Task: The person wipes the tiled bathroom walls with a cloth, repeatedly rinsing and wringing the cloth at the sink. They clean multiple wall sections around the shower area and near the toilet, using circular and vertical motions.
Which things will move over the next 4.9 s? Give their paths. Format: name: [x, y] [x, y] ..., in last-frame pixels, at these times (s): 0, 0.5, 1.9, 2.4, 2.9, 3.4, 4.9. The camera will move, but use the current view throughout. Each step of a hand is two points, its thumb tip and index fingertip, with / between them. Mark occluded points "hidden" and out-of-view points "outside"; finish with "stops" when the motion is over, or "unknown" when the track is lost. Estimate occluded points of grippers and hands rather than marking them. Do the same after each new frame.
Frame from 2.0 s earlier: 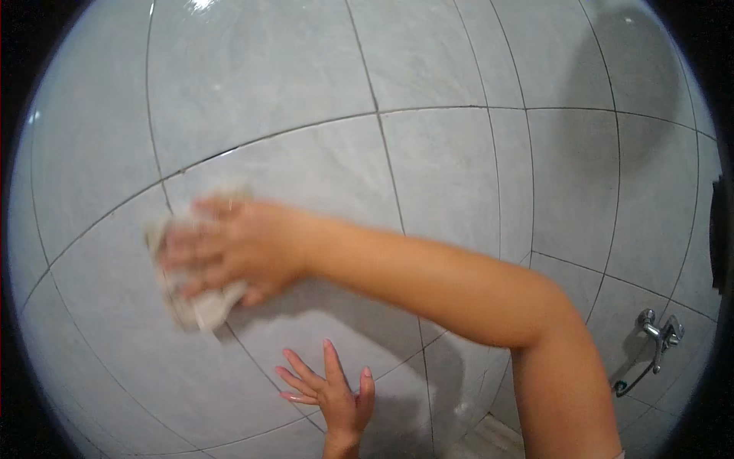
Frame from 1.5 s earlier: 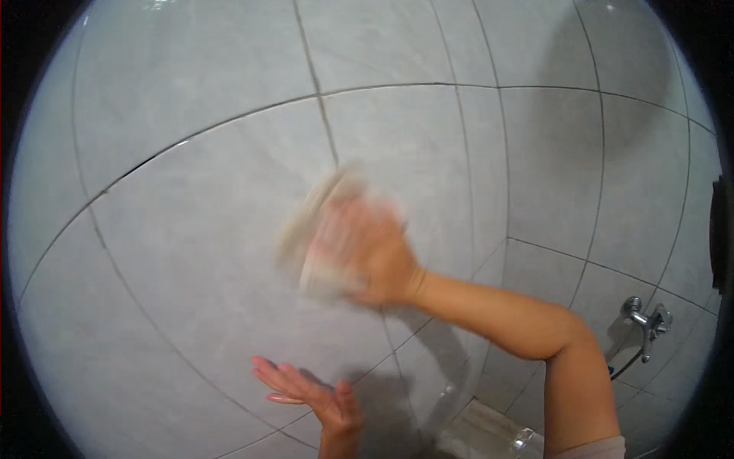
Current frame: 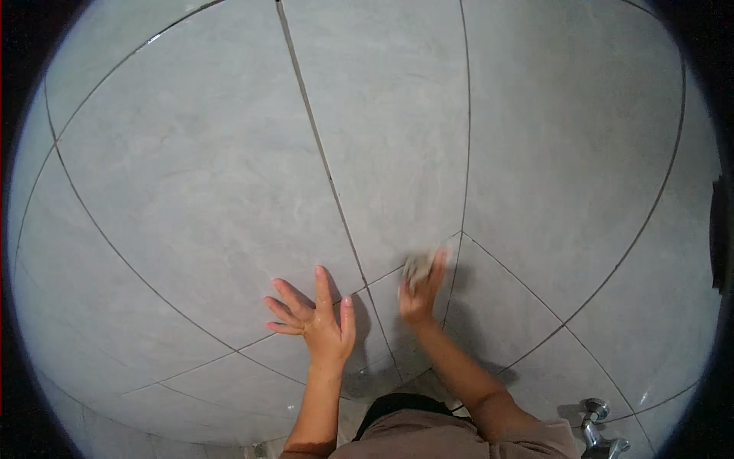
beige cleaning cloth: [422, 269] [405, 245] [242, 364] [165, 359] [136, 366] [99, 382] [182, 418]
left hand: [345, 298]/[318, 270] [282, 342]/[236, 330] [195, 396]/[159, 379] [178, 396]/[145, 380] [157, 402]/[133, 389] [119, 400]/[102, 391] [114, 426]/[108, 419]
right hand: [401, 278]/[433, 253] [386, 266]/[393, 244] [246, 376]/[237, 361] [175, 376]/[159, 370] [147, 379]/[136, 377] [110, 398]/[101, 393] [190, 431]/[182, 426]

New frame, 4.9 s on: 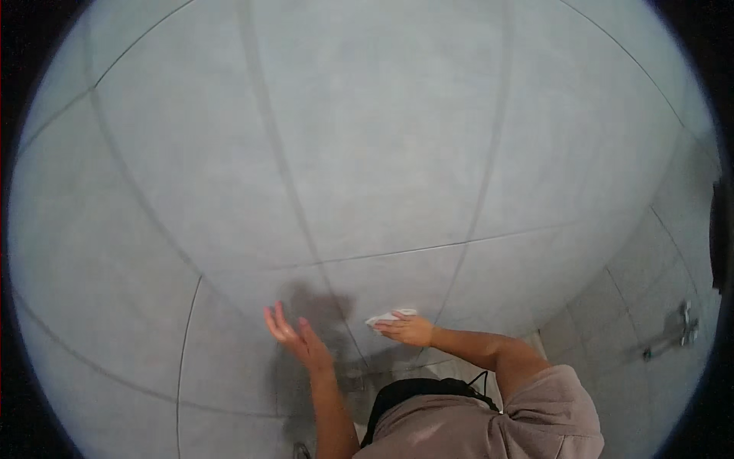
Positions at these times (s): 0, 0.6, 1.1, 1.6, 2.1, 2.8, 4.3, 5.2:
beige cleaning cloth: [390, 318] [425, 291] [499, 269] [488, 190] [451, 178] [571, 158] [590, 272] [695, 323]
left hand: [301, 320]/[277, 306] [323, 290]/[295, 259] [338, 294]/[311, 249] [347, 298]/[319, 252] [344, 279]/[313, 248] [426, 288]/[395, 243] [600, 262]/[597, 235] [649, 258]/[647, 237]
right hand: [395, 338]/[381, 331] [408, 300]/[421, 286] [483, 277]/[502, 263] [478, 204]/[482, 182] [449, 206]/[442, 171] [559, 176]/[571, 151] [586, 287]/[583, 269] [681, 312]/[698, 303]

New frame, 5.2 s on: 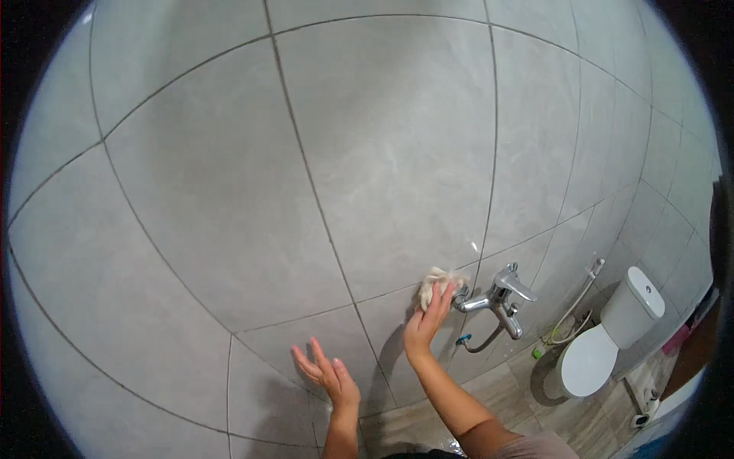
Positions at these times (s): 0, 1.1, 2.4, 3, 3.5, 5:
beige cleaning cloth: [439, 288] [587, 23] [591, 119] [597, 130] [600, 175] [528, 68]
left hand: [335, 359]/[312, 339] [456, 212]/[435, 177] [559, 169]/[559, 136] [569, 172]/[567, 140] [550, 235]/[549, 206] [536, 212]/[521, 180]
right hand: [414, 306]/[421, 281] [567, 35]/[561, 25] [594, 135]/[591, 123] [603, 141]/[599, 132] [598, 184]/[600, 170] [538, 78]/[527, 69]

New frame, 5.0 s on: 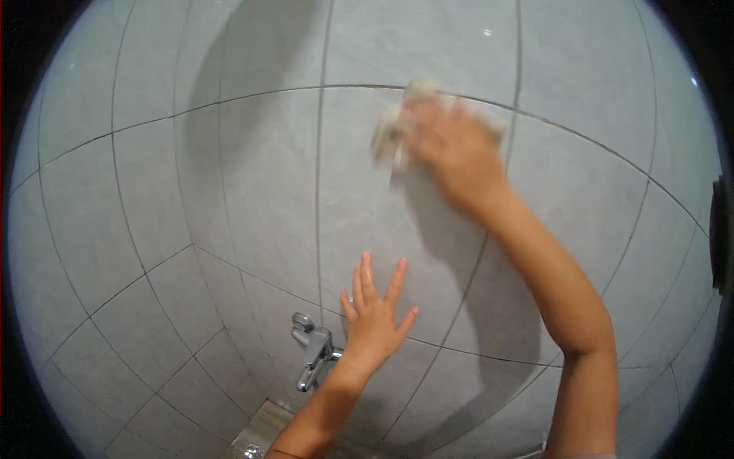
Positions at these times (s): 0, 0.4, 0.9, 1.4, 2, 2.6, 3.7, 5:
beige cleaning cloth: [424, 129] [373, 35] [278, 49] [230, 74] [169, 97] [117, 174] [75, 250] hidden
left hand: [415, 311]/[403, 264] [355, 279]/[341, 229] [303, 244]/[273, 204] [229, 261]/[209, 228] [129, 242]/[111, 219] [122, 249]/[97, 226] [95, 303]/[67, 296] unknown
right hand: [448, 145]/[424, 130] [369, 49]/[353, 31] [277, 66]/[264, 56] [227, 88]/[224, 79] [171, 106]/[167, 91] [123, 191]/[114, 182] [87, 260]/[75, 259] unknown

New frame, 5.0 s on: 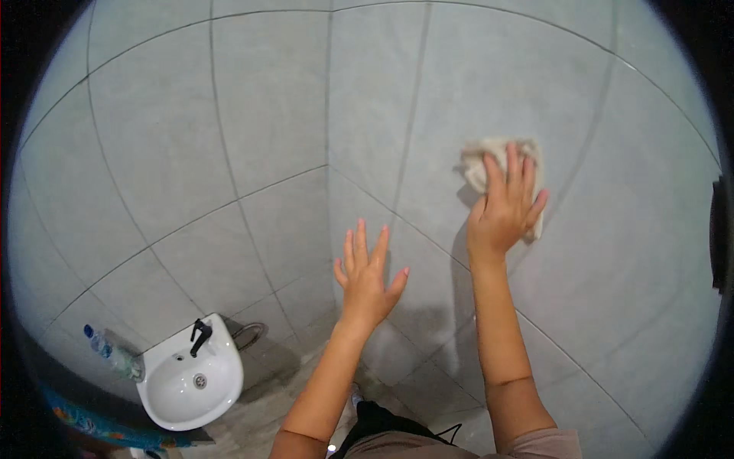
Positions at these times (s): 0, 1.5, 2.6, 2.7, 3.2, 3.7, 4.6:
beige cleaning cloth: [500, 174] [211, 104] [39, 169] [42, 238] hidden [42, 242] [192, 266]
left hand: [406, 273]/[387, 230] [196, 229]/[168, 210] [85, 317]/[61, 294] [74, 314]/[51, 294] [45, 320]/[35, 306] [42, 333]/[39, 320] [93, 332]/[79, 309]
right hand: [492, 186]/[484, 159] [208, 122]/[200, 110] [47, 180]/[38, 174] [48, 228]/[40, 225] unknown

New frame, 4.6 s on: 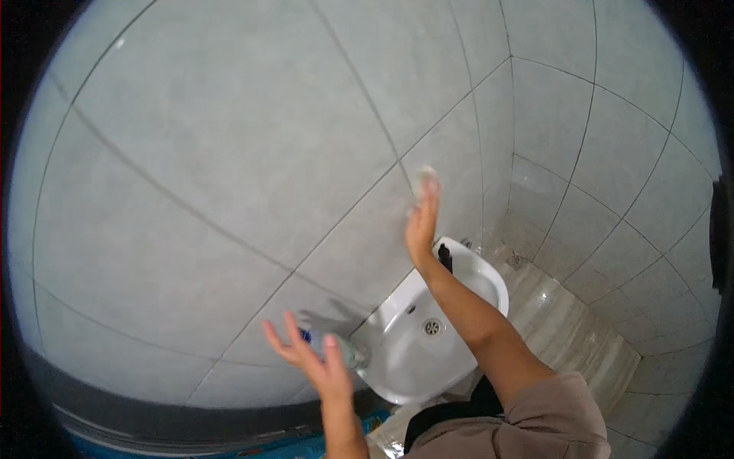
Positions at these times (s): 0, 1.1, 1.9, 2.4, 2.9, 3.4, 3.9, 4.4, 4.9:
beige cleaning cloth: [425, 184] [476, 84] [524, 151] [512, 103] [619, 184] [688, 174] hidden [678, 175] [711, 239]
left hand: [324, 333]/[280, 314] [459, 183]/[427, 158] [506, 140]/[476, 127] [523, 94]/[498, 83] [561, 92]/[549, 75] [600, 108]/[597, 85] [635, 133]/[632, 104] [683, 170]/[682, 142] [707, 195]/[708, 164]
right hand: [407, 211]/[409, 188] [475, 105]/[477, 87] [530, 157]/[521, 140] [521, 121]/[512, 107] [611, 187]/[618, 177] [675, 172]/[688, 171] unknown

